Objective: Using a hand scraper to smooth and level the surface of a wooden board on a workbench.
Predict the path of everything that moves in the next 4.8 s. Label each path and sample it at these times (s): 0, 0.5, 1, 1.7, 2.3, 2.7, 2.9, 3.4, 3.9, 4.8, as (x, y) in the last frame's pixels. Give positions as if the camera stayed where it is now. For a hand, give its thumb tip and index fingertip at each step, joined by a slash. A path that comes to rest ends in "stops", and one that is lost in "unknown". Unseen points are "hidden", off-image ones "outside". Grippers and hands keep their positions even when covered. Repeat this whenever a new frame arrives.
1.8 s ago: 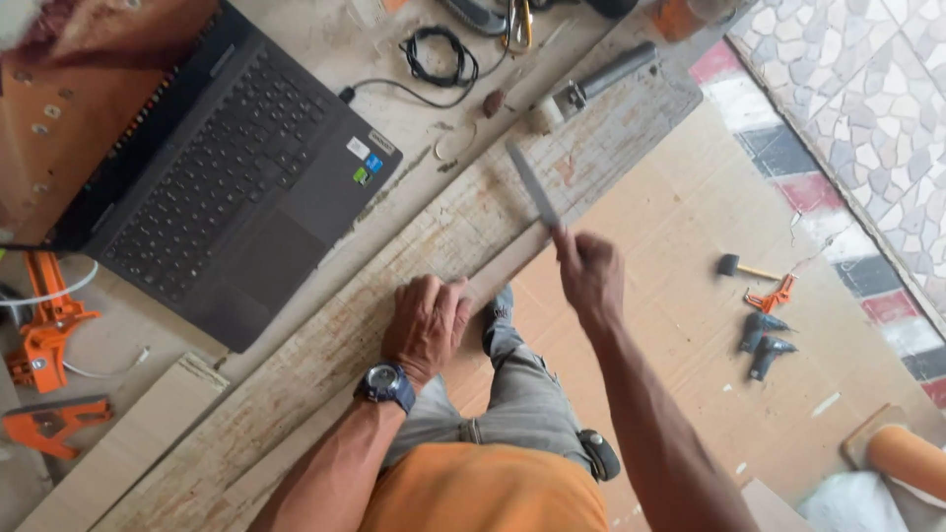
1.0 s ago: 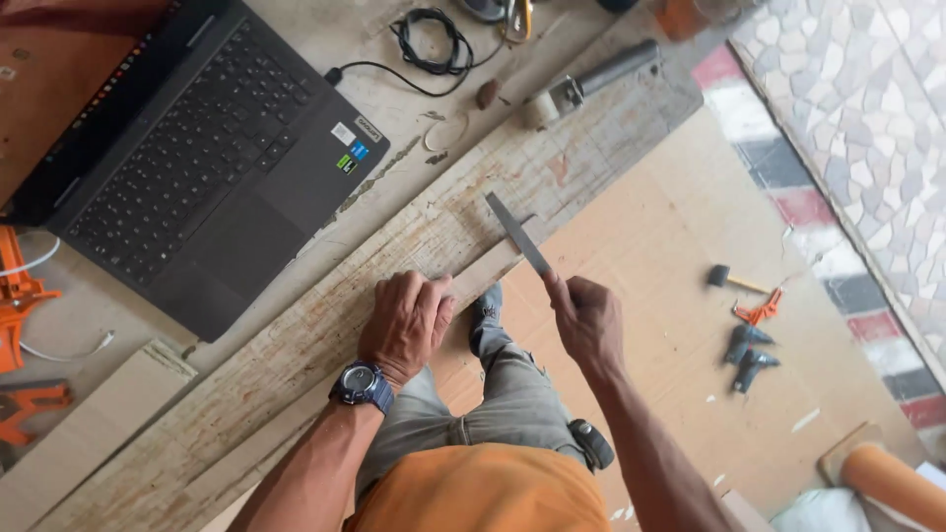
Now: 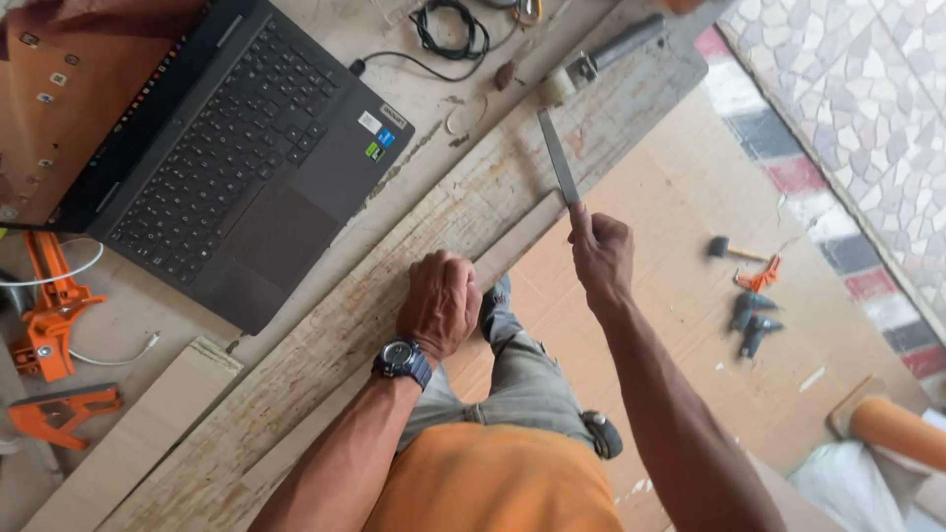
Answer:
flat metal hand file: (566, 180) (622, 232) (601, 245) (522, 258) (544, 205) (554, 250) (628, 168) (635, 249) (535, 241) (573, 166)
long thin wooden strip: (399, 340) (405, 343) (468, 297) (461, 279) (451, 286) (455, 293) (459, 304) (523, 224) (530, 222) (531, 221)
left hand: (470, 281)/(468, 280) (481, 289)/(471, 290) (532, 243)/(521, 229) (480, 273)/(468, 268) (473, 270)/(464, 270) (481, 275)/(468, 267) (495, 287)/(474, 260) (544, 224)/(531, 194) (484, 246)/(479, 245) (483, 247)/(477, 248)
right hand: (570, 215)/(566, 253) (625, 249)/(615, 287) (616, 270)/(608, 303) (537, 276)/(541, 306) (564, 245)/(562, 277) (569, 271)/(572, 305) (635, 194)/(625, 230) (644, 274)/(631, 306) (552, 256)/(555, 288) (582, 202)/(578, 243)

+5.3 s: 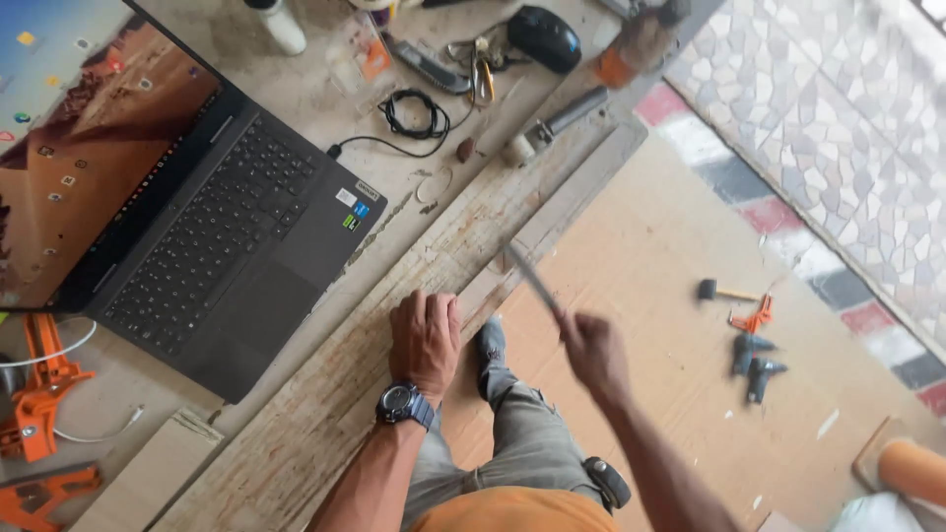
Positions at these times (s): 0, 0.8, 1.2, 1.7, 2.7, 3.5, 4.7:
flat metal hand file: (542, 293) (567, 315) (491, 348) (482, 353) (582, 193) (528, 328) (497, 326)
long thin wooden strip: (495, 276) (511, 259) (497, 273) (503, 270) (523, 253) (514, 261) (502, 269)
left hand: (455, 294)/(450, 294) (498, 297)/(474, 269) (446, 348)/(421, 327) (446, 349)/(420, 332) (456, 347)/(426, 330) (470, 327)/(444, 302) (416, 373)/(425, 354)
right hand: (561, 294)/(565, 325) (585, 337)/(583, 366) (507, 364)/(513, 393) (504, 353)/(507, 382) (583, 223)/(578, 262) (544, 348)/(542, 380) (512, 336)/(520, 367)

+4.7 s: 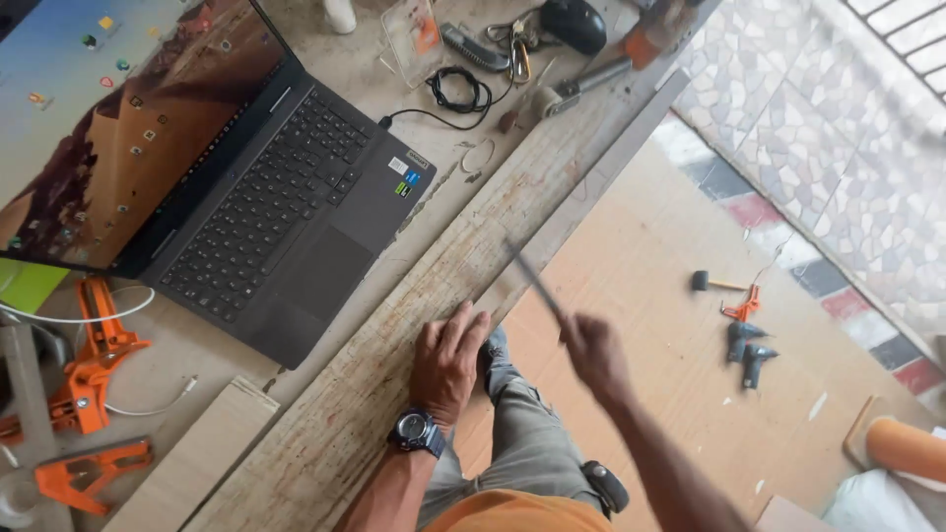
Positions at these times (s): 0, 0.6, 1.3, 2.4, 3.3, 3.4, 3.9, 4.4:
flat metal hand file: (544, 293) (602, 224) (529, 306) (581, 192) (501, 301) (505, 284) (507, 334) (522, 258)
long thin wooden strip: (562, 225) (578, 217) (597, 183) (597, 189) (588, 192) (591, 188) (587, 200) (585, 192)
left hand: (478, 330)/(487, 312) (488, 333)/(491, 310) (502, 308)/(496, 303) (501, 311)/(494, 306) (490, 310)/(490, 306) stops
right hand: (562, 299)/(566, 332) (611, 232)/(610, 262) (550, 325)/(551, 352) (587, 217)/(581, 253) (516, 317)/(517, 351) (517, 311)/(518, 347) (520, 338)/(522, 374) (532, 286)/(532, 320)

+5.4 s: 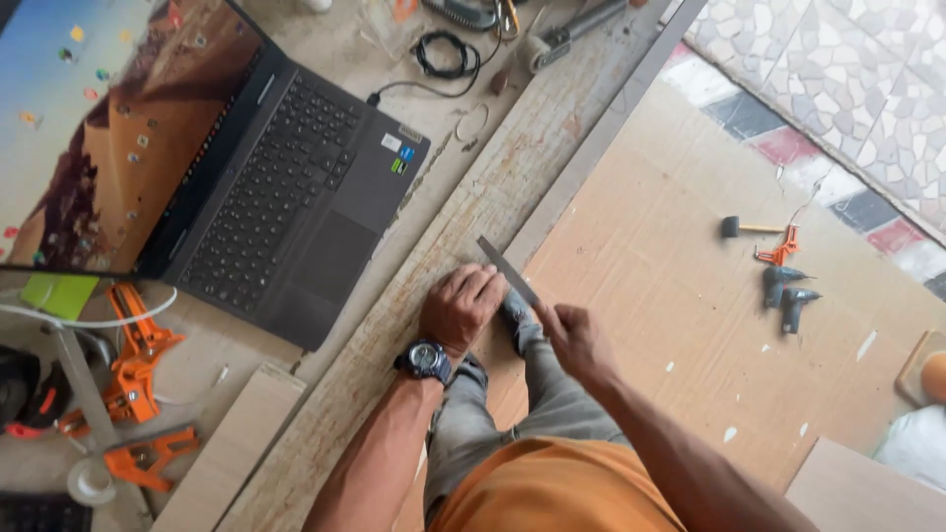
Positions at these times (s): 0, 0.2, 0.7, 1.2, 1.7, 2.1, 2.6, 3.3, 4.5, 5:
flat metal hand file: (520, 285) (580, 147) (619, 107) (538, 261) (516, 321) (538, 270) (625, 150) (642, 107) (689, 91) (721, 180)
long thin wooden strip: (603, 139) (606, 131) (615, 134) (614, 137) (558, 213) (567, 208) (544, 235) (558, 208) (530, 252) (521, 255)
left hand: (506, 277)/(501, 273) (510, 277)/(502, 274) (521, 275)/(500, 278) (501, 290)/(487, 293) (483, 306)/(488, 290) (510, 295)/(509, 279) (474, 338)/(489, 309) (567, 226)/(558, 184) (545, 252)/(530, 216) (521, 246)/(521, 222)
right hand: (544, 291)/(553, 315) (588, 174)/(585, 210) (623, 133)/(613, 172) (552, 284)/(552, 318) (529, 325)/(536, 356) (563, 280)/(565, 307) (635, 156)/(639, 201) (651, 143)/(648, 179) (694, 115)/(685, 163) (731, 201)/(709, 189)

